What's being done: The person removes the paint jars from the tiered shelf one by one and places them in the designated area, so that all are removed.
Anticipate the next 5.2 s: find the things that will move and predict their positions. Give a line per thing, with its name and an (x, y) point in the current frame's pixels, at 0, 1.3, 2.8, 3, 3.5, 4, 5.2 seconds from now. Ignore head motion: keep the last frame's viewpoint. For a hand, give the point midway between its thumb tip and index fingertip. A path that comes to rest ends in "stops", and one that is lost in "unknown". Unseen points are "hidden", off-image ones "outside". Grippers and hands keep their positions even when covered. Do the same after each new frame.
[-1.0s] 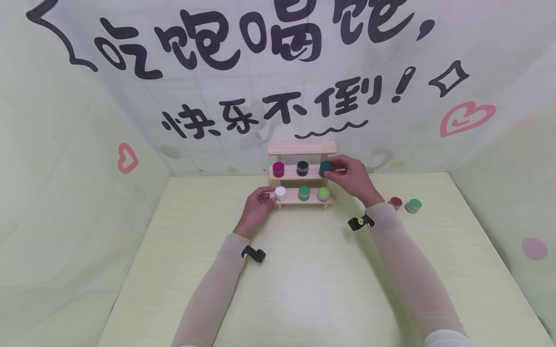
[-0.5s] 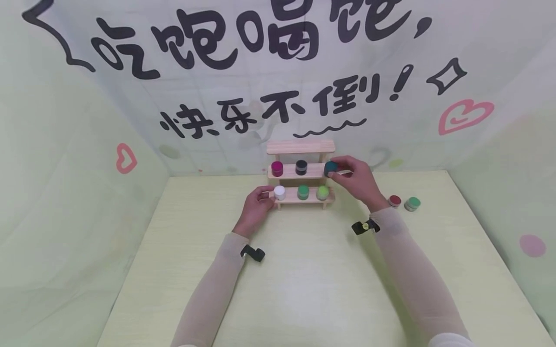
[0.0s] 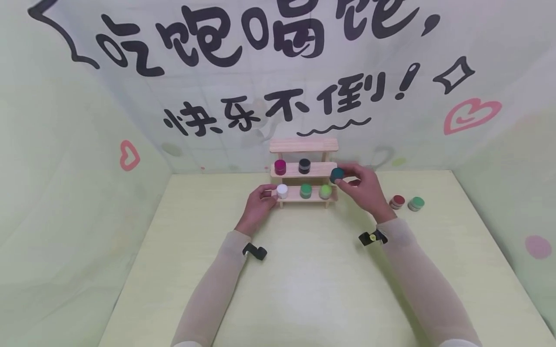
teal paint jar: (337, 175) (359, 200) (384, 219) stops
right hand: (339, 173) (362, 201) (389, 219) (389, 220) (388, 219) (391, 213) (355, 190)

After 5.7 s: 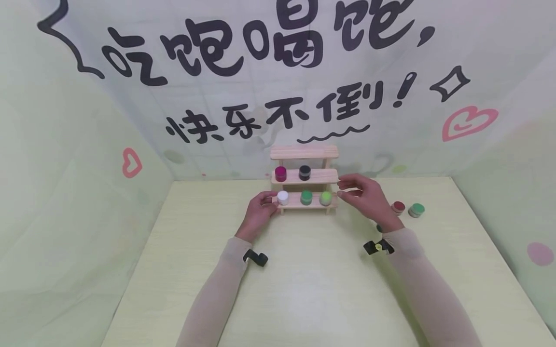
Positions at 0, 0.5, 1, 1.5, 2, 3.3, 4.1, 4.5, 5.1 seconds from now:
black paint jar: (304, 173) (304, 173) (304, 173) (305, 172) (304, 172) (323, 181) (347, 196) (358, 203) (378, 219)
right hand: (340, 186) (323, 175) (309, 171) (306, 171) (305, 172) (324, 183) (349, 195) (361, 203) (382, 221)

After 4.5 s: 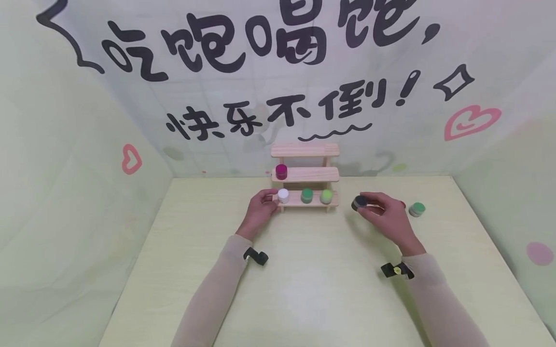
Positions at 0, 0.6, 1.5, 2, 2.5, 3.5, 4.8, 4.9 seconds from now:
black paint jar: (359, 202) (379, 219) (411, 220) (410, 224) (402, 224) (401, 224) hidden hidden
right hand: (362, 202) (383, 220) (416, 219) (414, 224) (407, 223) (412, 221) (375, 198) (369, 196)

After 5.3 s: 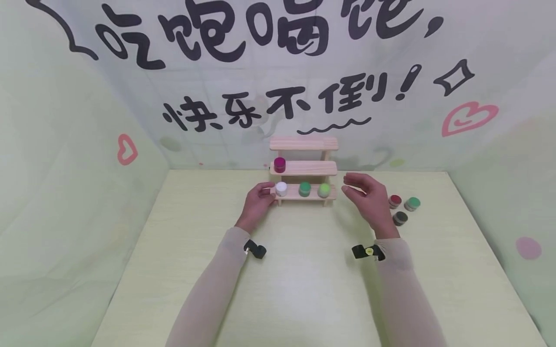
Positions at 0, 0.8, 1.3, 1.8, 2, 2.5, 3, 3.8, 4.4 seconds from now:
magenta paint jar: (280, 165) (280, 165) (280, 165) (280, 163) (280, 163) (281, 164) (287, 165) (302, 172) (319, 184)
right hand: (346, 181) (308, 171) (288, 162) (279, 161) (279, 161) (280, 163) (287, 164) (303, 172) (319, 183)

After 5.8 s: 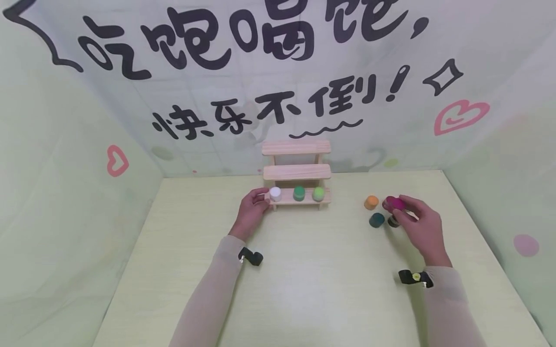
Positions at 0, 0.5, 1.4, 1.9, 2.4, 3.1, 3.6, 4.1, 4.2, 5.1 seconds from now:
magenta paint jar: (395, 205) (414, 213) (417, 221) stops
right hand: (401, 204) (421, 212) (423, 219) (426, 218) (424, 210) (400, 196) (376, 192) (348, 189) (344, 189) (321, 192)

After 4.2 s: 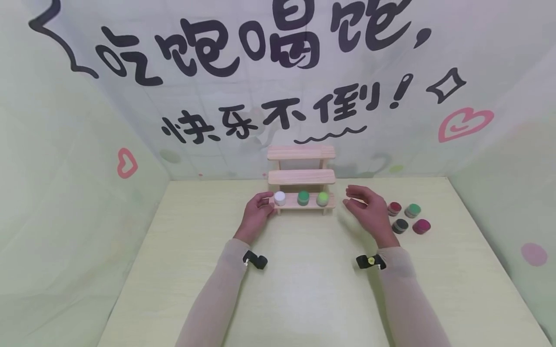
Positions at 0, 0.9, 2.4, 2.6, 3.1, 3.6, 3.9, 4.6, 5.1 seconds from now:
lime green paint jar: (322, 199) (322, 199) (334, 202) (338, 205) (348, 215) (357, 228) (362, 234) (383, 244) (388, 246)
right hand: (348, 193) (325, 196) (336, 201) (339, 204) (350, 214) (359, 228) (364, 235) (386, 244) (391, 246)

